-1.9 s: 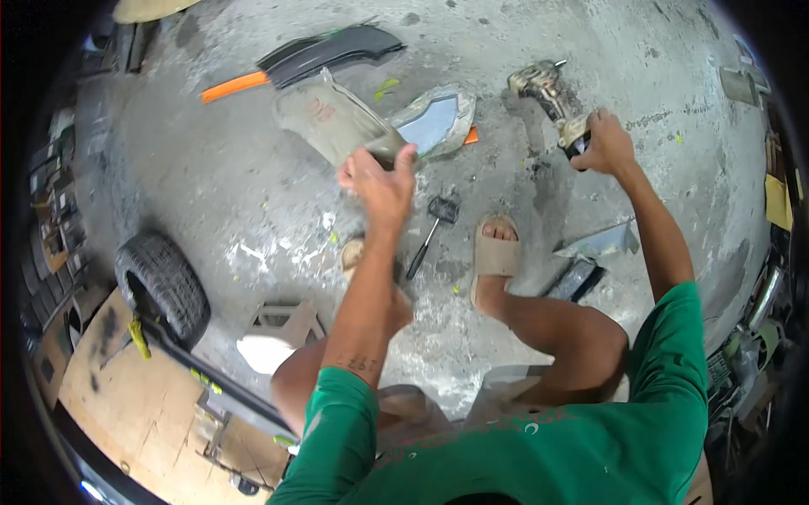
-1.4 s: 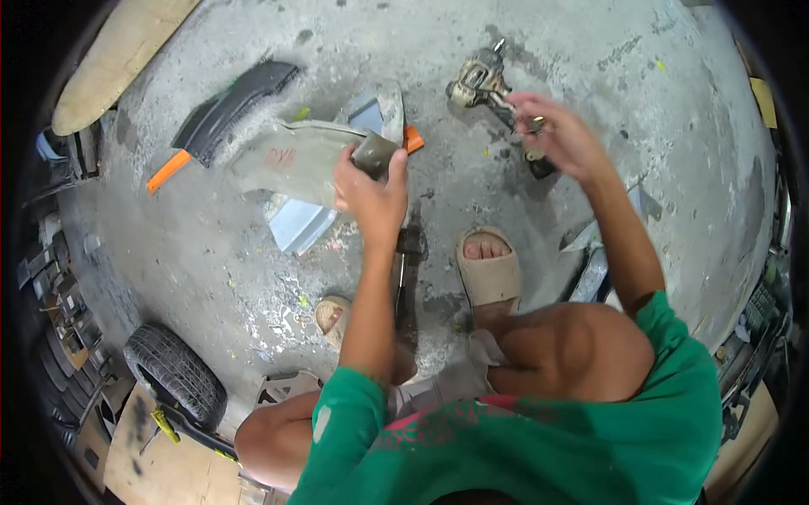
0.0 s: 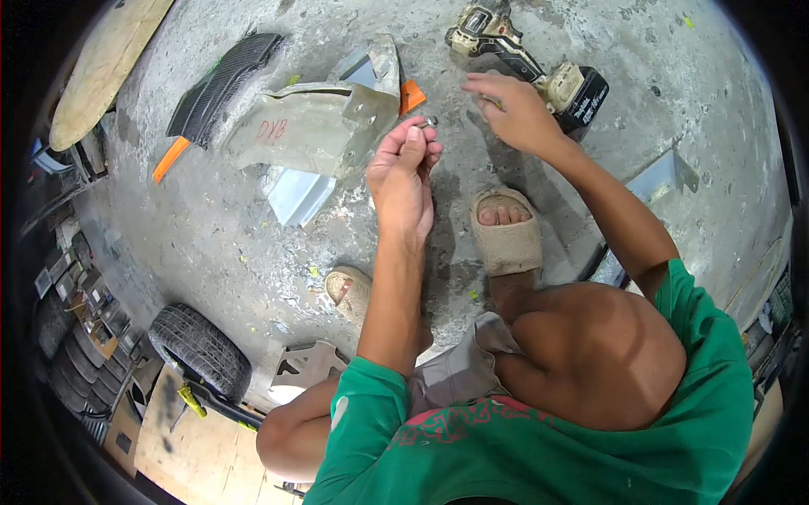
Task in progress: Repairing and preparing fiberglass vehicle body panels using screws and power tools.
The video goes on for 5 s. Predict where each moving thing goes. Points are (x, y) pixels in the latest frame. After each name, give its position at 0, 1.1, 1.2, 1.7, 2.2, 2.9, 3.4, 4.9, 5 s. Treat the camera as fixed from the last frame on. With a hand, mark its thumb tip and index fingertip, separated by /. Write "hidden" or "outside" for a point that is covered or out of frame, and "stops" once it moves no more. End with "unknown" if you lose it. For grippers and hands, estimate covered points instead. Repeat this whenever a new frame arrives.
grey-green fiberglass panel marked DYB: (312, 129) (312, 129) (312, 129) (312, 129) (312, 129) (312, 129) (305, 125) (291, 141) (291, 142)
small brass-colored bolt: (430, 122) (439, 126) (439, 128) (436, 126) (445, 147) (474, 141) (462, 131) (381, 137) (381, 137)
small metal nut and washer: (430, 122) (430, 128) (431, 128) (432, 126) (442, 147) (380, 174) (336, 141) hidden hidden
left hand: (414, 127)/(420, 119) (431, 128)/(425, 123) (432, 127)/(425, 122) (434, 130)/(427, 117) (433, 143)/(432, 132) (367, 151)/(380, 151) (346, 123)/(347, 124) (363, 129)/(359, 134) (364, 129)/(360, 133)
right hand: (478, 98)/(465, 85) (455, 115)/(447, 114) (455, 121)/(447, 118) (452, 132)/(448, 119) (461, 149)/(462, 141) (480, 140)/(476, 134) (462, 140)/(458, 128) (387, 140)/(381, 125) (386, 140)/(381, 125)

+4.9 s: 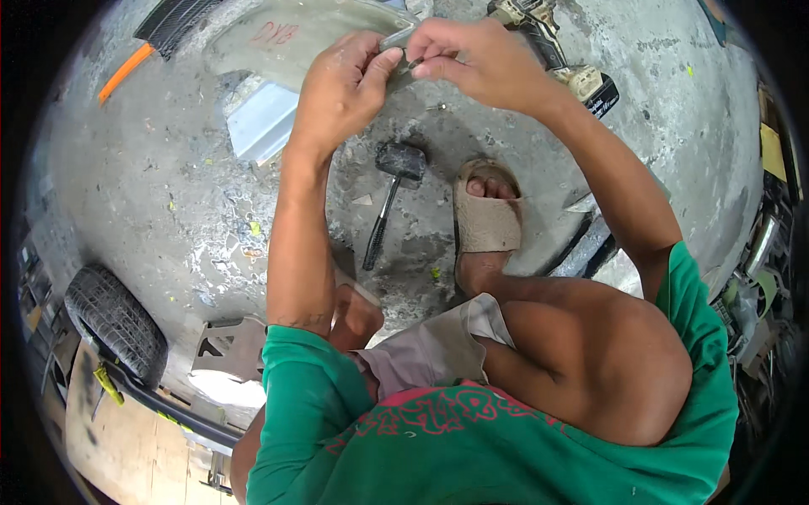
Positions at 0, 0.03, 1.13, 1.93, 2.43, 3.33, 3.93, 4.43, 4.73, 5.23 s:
grey-green fiberglass panel marked DYB: (301, 38) (301, 38) (299, 42) (324, 43) (354, 49) (358, 44) (366, 46) (366, 52) stops
small brass-colored bolt: (412, 63) (412, 64) hidden hidden hidden hidden hidden (481, 131) stops
small metal nut and washer: hidden hidden hidden (398, 84) (428, 98) (429, 110) hidden hidden hidden hidden
left hand: (395, 49)/(380, 56) (396, 49)/(382, 55) (328, 60)/(346, 43) (373, 62)/(417, 60) (421, 90)/(441, 80) (422, 76)/(451, 73) (420, 77)/(406, 66) (447, 100)/(445, 93) (453, 102)/(453, 91) (450, 115)/(460, 108)
right hand: (419, 68)/(417, 51) (417, 68)/(416, 52) (422, 77)/(411, 50) (460, 111)/(457, 88) (480, 131)/(474, 106) (462, 104)/(448, 90) (501, 133)/(498, 119) (492, 142)/(489, 130) stops

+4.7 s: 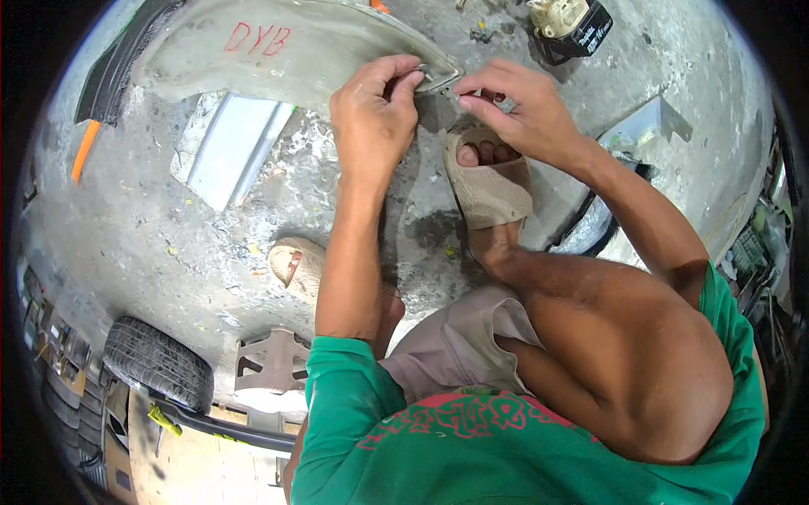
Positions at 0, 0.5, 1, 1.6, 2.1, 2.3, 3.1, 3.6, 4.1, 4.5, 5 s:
grey-green fiberglass panel marked DYB: (291, 48) (293, 50) (275, 57) (283, 56) (291, 55) stops
left hand: (412, 69)/(409, 56) (412, 85)/(423, 74) (440, 82)/(436, 71) (407, 86)/(410, 81) (415, 69)/(405, 72) (422, 66)/(405, 74) (427, 69)/(412, 76) (419, 73)/(415, 75) (415, 72)/(416, 71) (424, 65)/(418, 74) (421, 65)/(409, 77)
right hand: (471, 101)/(462, 88) (465, 100)/(464, 90) (445, 85)/(433, 61) (430, 120)/(403, 85) (447, 95)/(445, 94) (444, 92)/(443, 93) (445, 92)/(445, 95) (447, 87)/(429, 98) stops

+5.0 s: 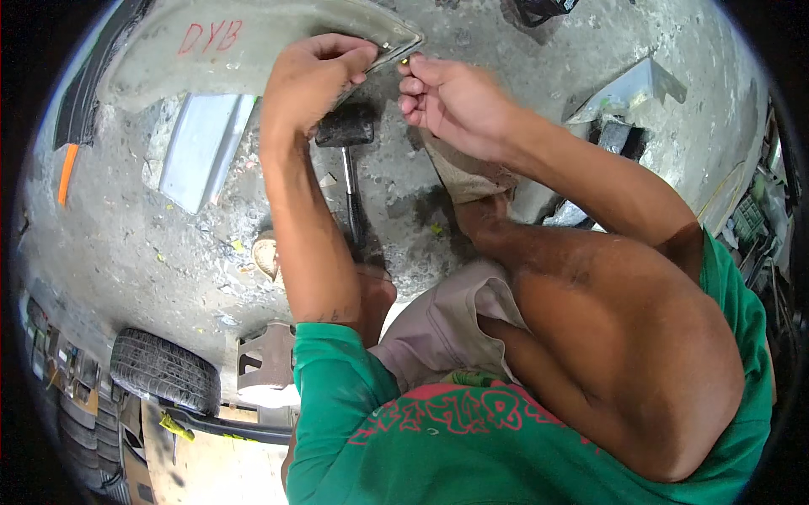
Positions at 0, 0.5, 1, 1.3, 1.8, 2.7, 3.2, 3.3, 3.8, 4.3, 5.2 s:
grey-green fiberglass panel marked DYB: (247, 47) (249, 46) (246, 46) (247, 45) (241, 44) (253, 34) (231, 36) (228, 38) stops
cordless impact wrench: (545, 9) (545, 9) (545, 9) (545, 9) (545, 9) outside (544, 126) (530, 117) (504, 103) (495, 107) (483, 111)
small brass-colored bolt: (404, 61) (406, 61) (405, 59) (405, 58) (401, 74) (417, 61) (364, 29) (361, 29) (366, 28) hidden hidden
left hand: (381, 37)/(372, 52) (386, 39)/(375, 50) (386, 39)/(375, 50) (383, 43)/(376, 51) (382, 50)/(373, 62) (395, 65)/(401, 39) (351, 40)/(350, 9) (346, 40)/(345, 9) stops
right hand: (411, 59)/(397, 72) (408, 58)/(398, 70) (407, 59)/(400, 72) (406, 58)/(398, 72) (432, 70)/(414, 81) outside (561, 130)/(524, 85) (554, 124)/(515, 78) (542, 111)/(486, 58) (535, 111)/(480, 59) (514, 117)/(475, 69)

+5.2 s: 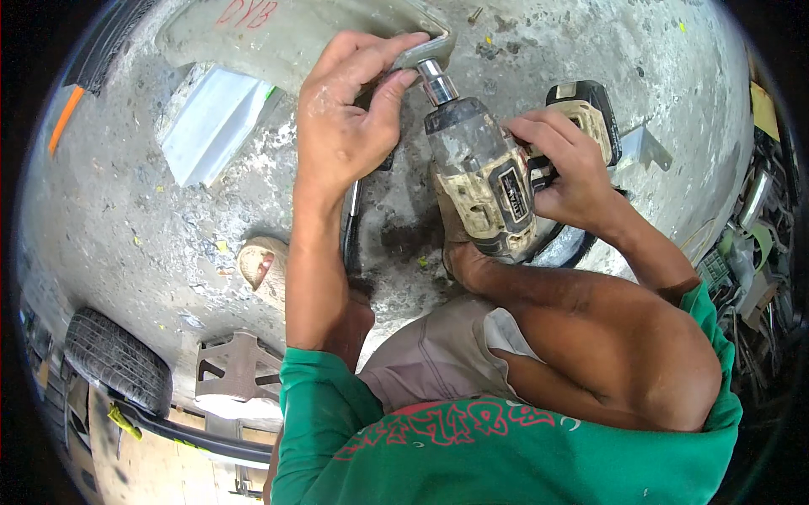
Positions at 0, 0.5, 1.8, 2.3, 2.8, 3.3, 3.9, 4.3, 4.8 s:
grey-green fiberglass panel marked DYB: (284, 29) (286, 28) (294, 38) (294, 31) (294, 31) outside (617, 11) stops
cordless impact wrench: (516, 167) (506, 167) (546, 211) (571, 102) (615, 67) (627, 74) stops
light blue fiberglass panel: (215, 124) (215, 124) (215, 124) (215, 124) (215, 124) (245, 80) (311, 13) (430, 4) (407, 29)
left hand: (403, 72)/(420, 38) (405, 76)/(426, 40) (419, 91)/(403, 52) (102, 115)/(86, 125) (143, 131)/(120, 150) (181, 125)/(159, 130) (240, 84)/(225, 80) (483, 75)/(453, 57) (416, 102)/(387, 67)
right hand: (527, 172)/(508, 125) (511, 185)/(505, 140) (540, 233)/(532, 179) (578, 119)/(575, 75) (606, 67)/(598, 22) outside outside (496, 64)/(494, 46) (538, 72)/(525, 54)

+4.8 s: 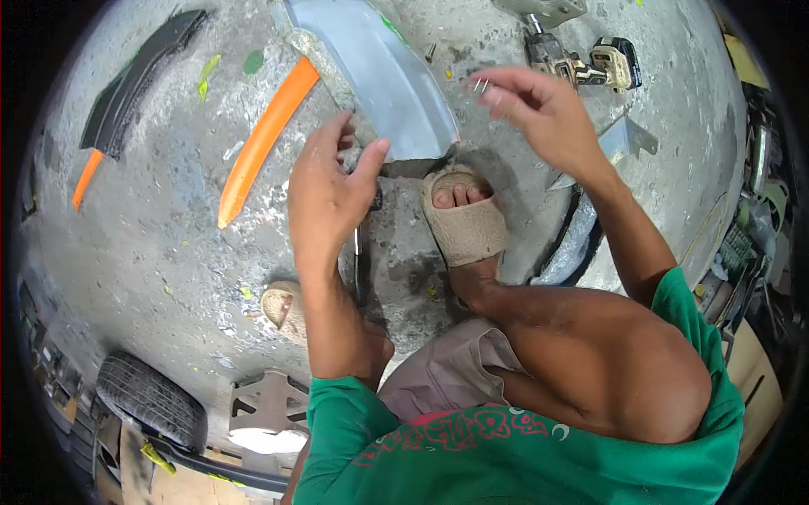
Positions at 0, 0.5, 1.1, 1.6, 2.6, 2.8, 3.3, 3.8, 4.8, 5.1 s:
light blue fiberglass panel: (373, 82) (389, 58) stops
small flat fiberglass flange piece: (623, 140) (623, 140) (623, 140) (623, 140) (623, 140) (623, 140) (623, 140) (608, 156) (403, 163) (395, 114)
dark steel bolt with nut and washer: (482, 86) (451, 144) (446, 135) (446, 141) (439, 160) (434, 167) (527, 155) hidden hidden hidden
left hand: (390, 146)/(363, 119) (436, 139)/(429, 127) (433, 130)/(426, 127) (432, 133)/(427, 127) (444, 164)/(443, 145) (431, 171)/(428, 153) (381, 140)/(386, 124) (368, 132)/(380, 133) (311, 113)/(346, 116) (372, 54)/(395, 70)
right hand: (490, 94)/(478, 80) (458, 142)/(446, 139) (468, 123)/(460, 116) (457, 144)/(448, 130) (452, 153)/(442, 143) (447, 168)/(436, 160) (533, 123)/(526, 140) (645, 141)/(655, 145) (482, 194)/(479, 155) (482, 221)/(477, 156)

